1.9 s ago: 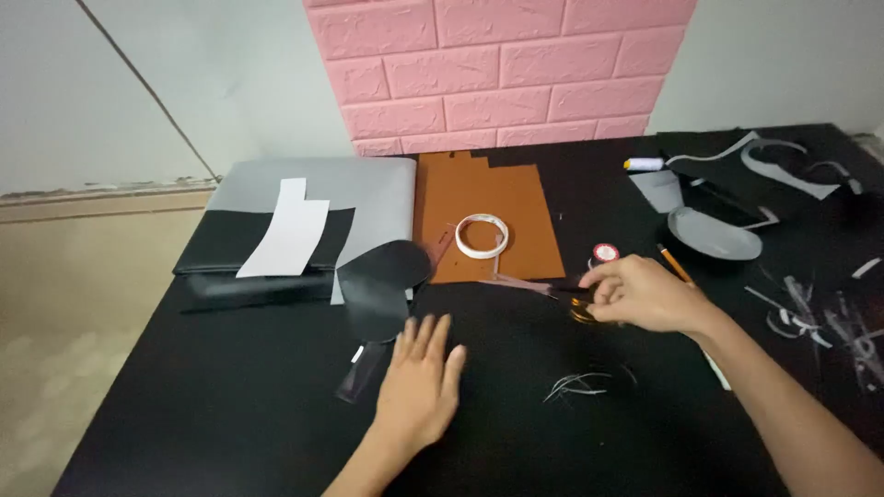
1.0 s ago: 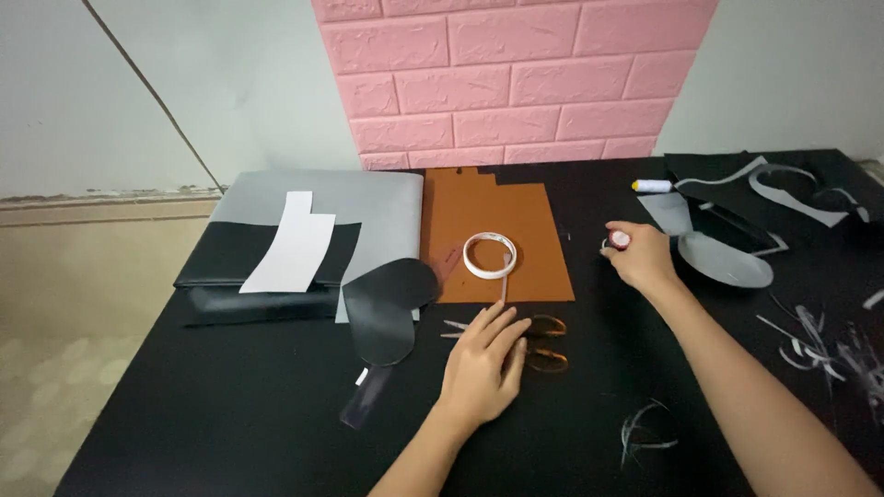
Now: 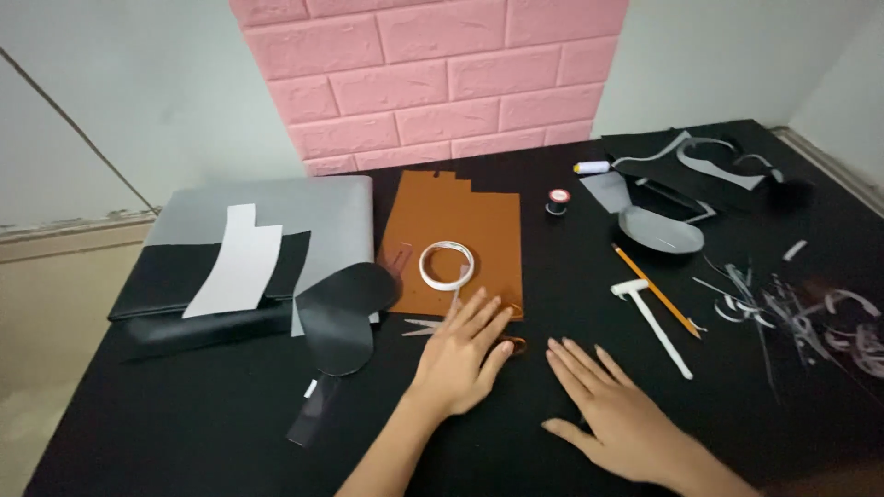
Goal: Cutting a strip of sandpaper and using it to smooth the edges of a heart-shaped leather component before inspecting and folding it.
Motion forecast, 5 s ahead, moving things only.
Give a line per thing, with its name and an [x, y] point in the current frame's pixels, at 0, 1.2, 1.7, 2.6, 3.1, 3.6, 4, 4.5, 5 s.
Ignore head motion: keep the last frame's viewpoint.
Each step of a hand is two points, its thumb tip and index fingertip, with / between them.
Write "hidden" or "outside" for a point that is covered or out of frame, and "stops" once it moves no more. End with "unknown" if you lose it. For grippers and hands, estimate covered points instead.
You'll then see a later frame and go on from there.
orange-handled scissors: [463, 329] [475, 296] stops
black leather heart: [341, 313] [341, 313] [341, 313] [341, 313] [341, 313] [348, 317] [408, 286] [433, 333] [429, 351]
small white mallet: [655, 324] [667, 265] [639, 270] [588, 259] [573, 258] stops
orange pencil: [656, 290] [656, 290] [648, 287] [600, 265] [576, 238] stops
left hand: [510, 344]/[510, 309] [628, 275]/[633, 277] [610, 273]/[610, 273] [563, 269]/[572, 250] [514, 267]/[513, 232] [339, 328]/[324, 277] [399, 291]/[399, 283] [415, 307]/[412, 320] [437, 333]/[430, 307]
right hand: [543, 425]/[544, 353] [722, 382]/[704, 341] [583, 378]/[589, 314] [690, 322]/[690, 287] [678, 316]/[699, 325] [574, 305]/[570, 295] [439, 309]/[434, 288] [471, 329]/[460, 324] [594, 228]/[599, 216]

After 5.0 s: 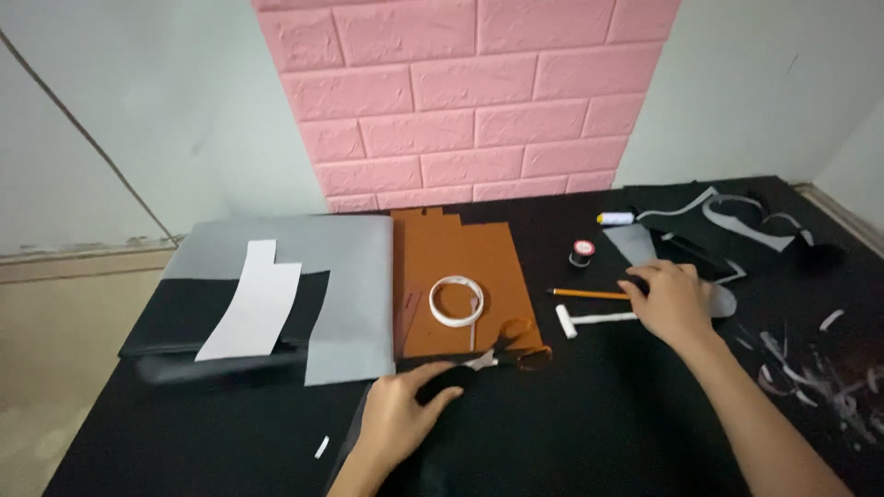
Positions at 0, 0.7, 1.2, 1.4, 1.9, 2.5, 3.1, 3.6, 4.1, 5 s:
black leather heart: [456, 421] [472, 435] stops
large blue-backed sandpaper sheet: [254, 306] [254, 306] [254, 306] [254, 306] [254, 306] [254, 306] [254, 306] [254, 306] [260, 302] [384, 294]
left hand: [459, 392]/[451, 362] [423, 360]/[420, 338] [419, 360]/[419, 337] [421, 361]/[422, 342] [486, 341]/[488, 321] [494, 346]/[496, 320] [515, 360]/[507, 334] [496, 342]/[494, 319] [247, 362]/[264, 332] [350, 314]/[346, 329]
right hand: [624, 286]/[628, 273] [521, 296]/[540, 283] [516, 288]/[515, 289] [528, 290]/[531, 284] [523, 331]/[519, 290] [517, 325]/[511, 288] [640, 284]/[660, 265] [649, 300]/[659, 279] [530, 329]/[516, 316] [521, 355]/[495, 329]

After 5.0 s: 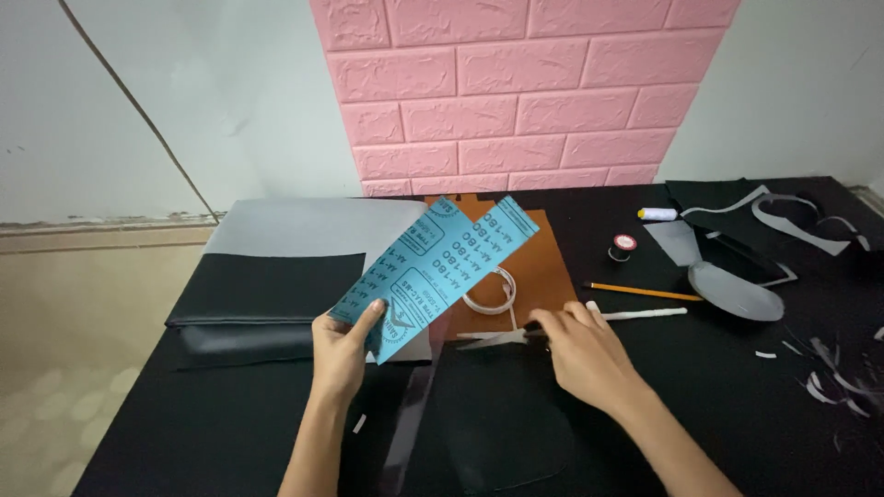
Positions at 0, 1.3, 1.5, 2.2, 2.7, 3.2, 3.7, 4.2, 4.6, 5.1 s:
orange-handled scissors: [525, 335] [540, 335] [538, 336] [533, 338] [555, 326] [533, 372] [521, 388] [573, 328] [566, 329] [550, 316]
large blue-backed sandpaper sheet: [428, 276] [431, 300] [432, 298] [426, 297] [354, 294] [349, 302] stops
small sandpaper piece: hidden hidden hidden [515, 292] [515, 292] [515, 292] [515, 292] [515, 292] [518, 280] [563, 356]
left hand: [393, 294]/[389, 309] [403, 307]/[397, 335] [401, 311]/[395, 333] [392, 306]/[387, 327] [330, 306]/[293, 286] [464, 344]/[457, 297] [461, 332]/[472, 340] [448, 323]/[437, 305] [501, 284]/[510, 269] [551, 352]/[553, 358]
right hand: [557, 345]/[532, 319] [534, 356]/[525, 332] [532, 357]/[524, 328] [525, 363]/[525, 325] [539, 345]/[555, 310] [569, 369]/[515, 394] [544, 386]/[503, 408] [568, 348]/[585, 333] [565, 359]/[578, 322] [556, 320]/[534, 313]

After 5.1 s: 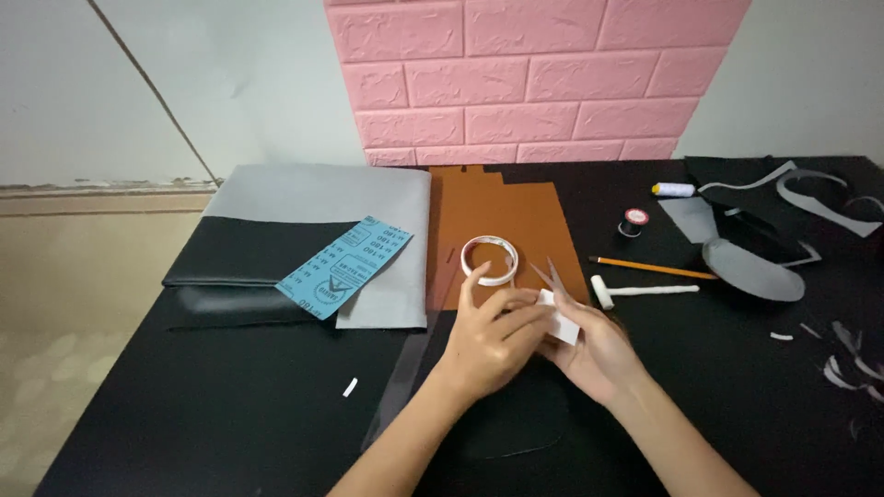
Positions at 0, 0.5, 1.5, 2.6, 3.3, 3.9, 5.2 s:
black leather heart: [508, 407] [508, 407] [490, 392] [485, 294] [502, 308] [480, 299] [528, 314]
small sandpaper piece: [558, 319] [572, 309] [557, 309] [606, 289] [577, 298] [530, 327] [591, 320]
left hand: [549, 320]/[551, 326] [502, 312]/[496, 297] [485, 381]/[474, 306] [516, 304]/[482, 282] [534, 327]/[506, 296] [515, 302]/[488, 290] [554, 340]/[543, 373]
right hand: [558, 290]/[536, 283] [558, 301]/[549, 270] [552, 302]/[545, 276] [641, 274]/[609, 253] [581, 283]/[584, 271] [532, 307]/[537, 296] [599, 289]/[575, 275]

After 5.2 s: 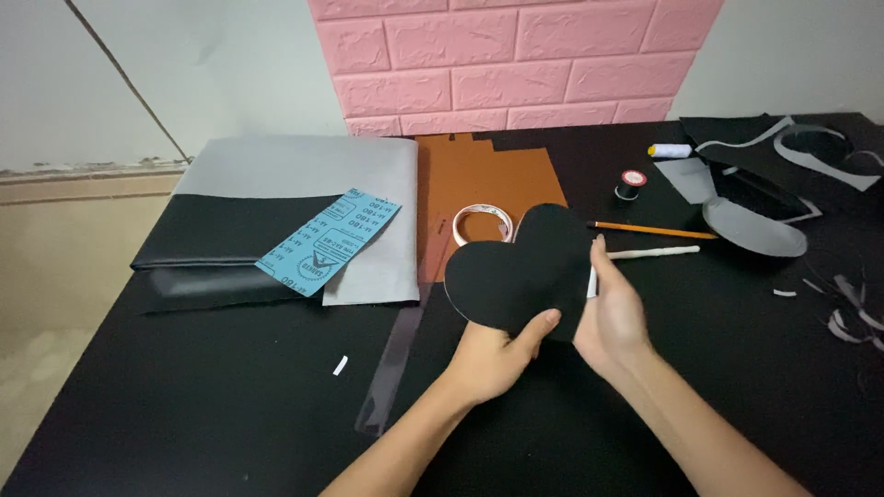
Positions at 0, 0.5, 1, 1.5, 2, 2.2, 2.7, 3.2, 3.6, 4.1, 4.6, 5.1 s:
black leather heart: [526, 276] [529, 280] [525, 279] [527, 282] [515, 279] [487, 260] [475, 256] [480, 259] [526, 285] [511, 257] [509, 257] [489, 252]
small sandpaper piece: [593, 280] [594, 275] [590, 273] [594, 270] [577, 272] [533, 316] [522, 317] [532, 311] [599, 258] [590, 263] [588, 267] [532, 317]
left hand: [553, 307]/[541, 341] [558, 319]/[553, 287] [560, 311]/[546, 277] [557, 322]/[548, 296] [549, 304]/[536, 294] [520, 288]/[514, 275] [512, 275]/[495, 282] [523, 276]/[511, 279] [558, 337]/[550, 336] [527, 304]/[519, 283] [529, 289]/[509, 275] [512, 275]/[509, 298]
right hand: [597, 252]/[571, 240] [623, 254]/[591, 244] [617, 255]/[587, 245] [620, 245]/[583, 231] [602, 251]/[567, 240] [549, 280]/[536, 272] [538, 279]/[501, 272] [550, 278]/[511, 270] [621, 233]/[581, 220] [610, 226]/[550, 208] [612, 235]/[552, 211] [544, 286]/[507, 270]

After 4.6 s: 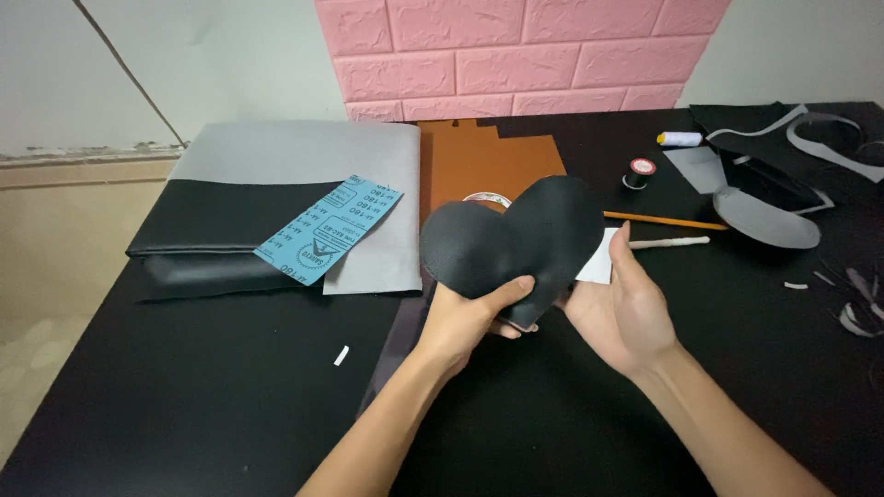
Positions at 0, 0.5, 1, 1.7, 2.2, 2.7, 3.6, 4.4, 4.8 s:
black leather heart: [515, 248] [495, 243] [491, 246] [533, 276] [539, 278] [501, 248] [539, 286] [535, 283] [532, 253]
small sandpaper piece: [598, 260] [538, 310] [533, 315] [603, 268] [604, 243] [597, 260] [609, 269] [602, 267] [638, 243]
left hand: [536, 281]/[515, 267] [519, 266]/[515, 291] [521, 268]/[504, 246] [555, 310]/[545, 326] [553, 314]/[544, 315] [532, 275]/[510, 260] [514, 272]/[497, 364] [537, 297]/[533, 281] [495, 272]/[516, 253]
right hand: [625, 226]/[561, 201] [551, 278]/[513, 261] [545, 286]/[525, 265] [627, 235]/[611, 219] [631, 229]/[607, 215] [611, 216]/[575, 221] [573, 249]/[581, 263] [566, 248]/[564, 263] [626, 269]/[642, 231]

